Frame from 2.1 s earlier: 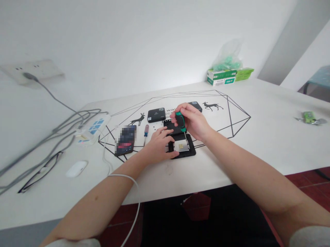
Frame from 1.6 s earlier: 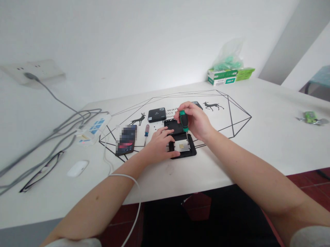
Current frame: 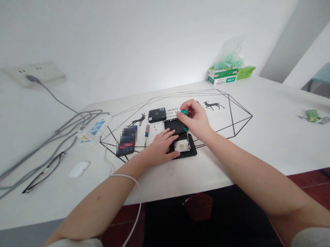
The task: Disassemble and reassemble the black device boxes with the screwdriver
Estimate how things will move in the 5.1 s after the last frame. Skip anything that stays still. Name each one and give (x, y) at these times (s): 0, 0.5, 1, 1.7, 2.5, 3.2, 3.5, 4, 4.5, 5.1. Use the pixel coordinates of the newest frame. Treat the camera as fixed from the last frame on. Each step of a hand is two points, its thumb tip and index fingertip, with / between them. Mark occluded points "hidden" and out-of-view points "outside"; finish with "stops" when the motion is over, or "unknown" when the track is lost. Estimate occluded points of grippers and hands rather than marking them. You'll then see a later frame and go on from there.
green and black screwdriver: (186, 123) (184, 123) (183, 121) (185, 121) (188, 135) (187, 136) (180, 135) (179, 132) (184, 136) (186, 138)
left hand: (180, 154)/(179, 137) (180, 154)/(179, 138) (180, 154)/(179, 138) (179, 153)/(179, 139) (175, 144)/(176, 140) (176, 145)/(178, 142) (177, 143)/(177, 144) (171, 136)/(172, 141) (160, 131)/(159, 124) (171, 141)/(169, 133)
right hand: (176, 114)/(182, 109) (185, 109)/(180, 112) (177, 114)/(181, 107) (180, 110)/(181, 103) (188, 142)/(186, 141) (189, 142)/(187, 142) (178, 142)/(176, 142) (173, 137)/(173, 138) (180, 150)/(178, 137) (189, 149)/(183, 142)

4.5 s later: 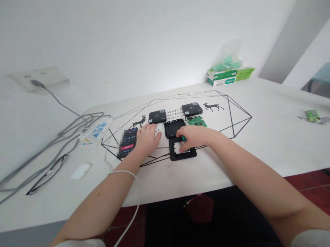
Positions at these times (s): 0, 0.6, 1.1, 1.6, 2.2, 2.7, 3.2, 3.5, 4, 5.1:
green and black screwdriver: (184, 138) (185, 139) (198, 129) (215, 128) (213, 127) stops
silver metal plate: (181, 148) (182, 145) (201, 140) stops
green circuit board: (196, 122) (196, 122) (196, 122) (196, 122) (192, 124) (192, 116) (166, 125) (165, 123) (171, 125) (173, 126)
left hand: (160, 132)/(159, 126) (171, 143)/(169, 135) (171, 142)/(169, 135) (170, 141)/(169, 135) (170, 141)/(170, 134) (167, 135)/(167, 131) (162, 124)/(167, 127) (164, 130)/(161, 124) (168, 131)/(163, 125) (169, 133)/(168, 127)
right hand: (180, 152)/(178, 139) (188, 150)/(183, 144) (200, 138)/(198, 134) (208, 123)/(209, 118) (198, 131)/(195, 132) (196, 115)/(196, 116) (173, 128)/(174, 129) (174, 128)/(172, 124) (178, 123)/(180, 120) (180, 129)/(180, 125)

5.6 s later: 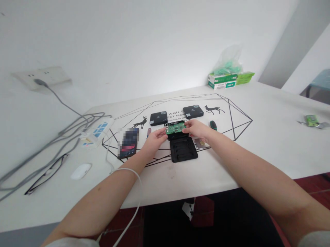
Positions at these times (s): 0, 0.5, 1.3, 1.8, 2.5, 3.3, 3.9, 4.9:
silver metal plate: (202, 143) (202, 143) (202, 143) (202, 143) (202, 142) (182, 149) stops
left hand: (170, 136)/(169, 128) (169, 137)/(169, 128) (170, 137)/(170, 131) (170, 138)/(169, 133) (170, 140)/(172, 137) (179, 159)/(180, 148) (176, 155)/(177, 142) (158, 136)/(157, 131)
right hand: (181, 131)/(181, 126) (181, 132)/(184, 130) (184, 132)/(186, 130) (200, 145)/(196, 136) (207, 151)/(197, 140) (184, 156)/(182, 150) (184, 156)/(181, 149) (203, 123)/(210, 118)

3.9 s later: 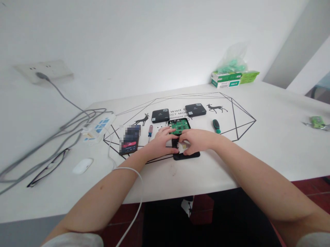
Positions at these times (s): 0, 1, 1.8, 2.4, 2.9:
green and black screwdriver: (217, 128) (218, 130) (185, 119) (178, 124) (180, 123)
left hand: (178, 153)/(179, 140) (159, 133)/(159, 128) (154, 134)/(158, 131) stops
right hand: (185, 154)/(183, 147) (206, 122)/(212, 116) (180, 121)/(186, 116) (176, 128)/(179, 123) (178, 126)/(182, 120)

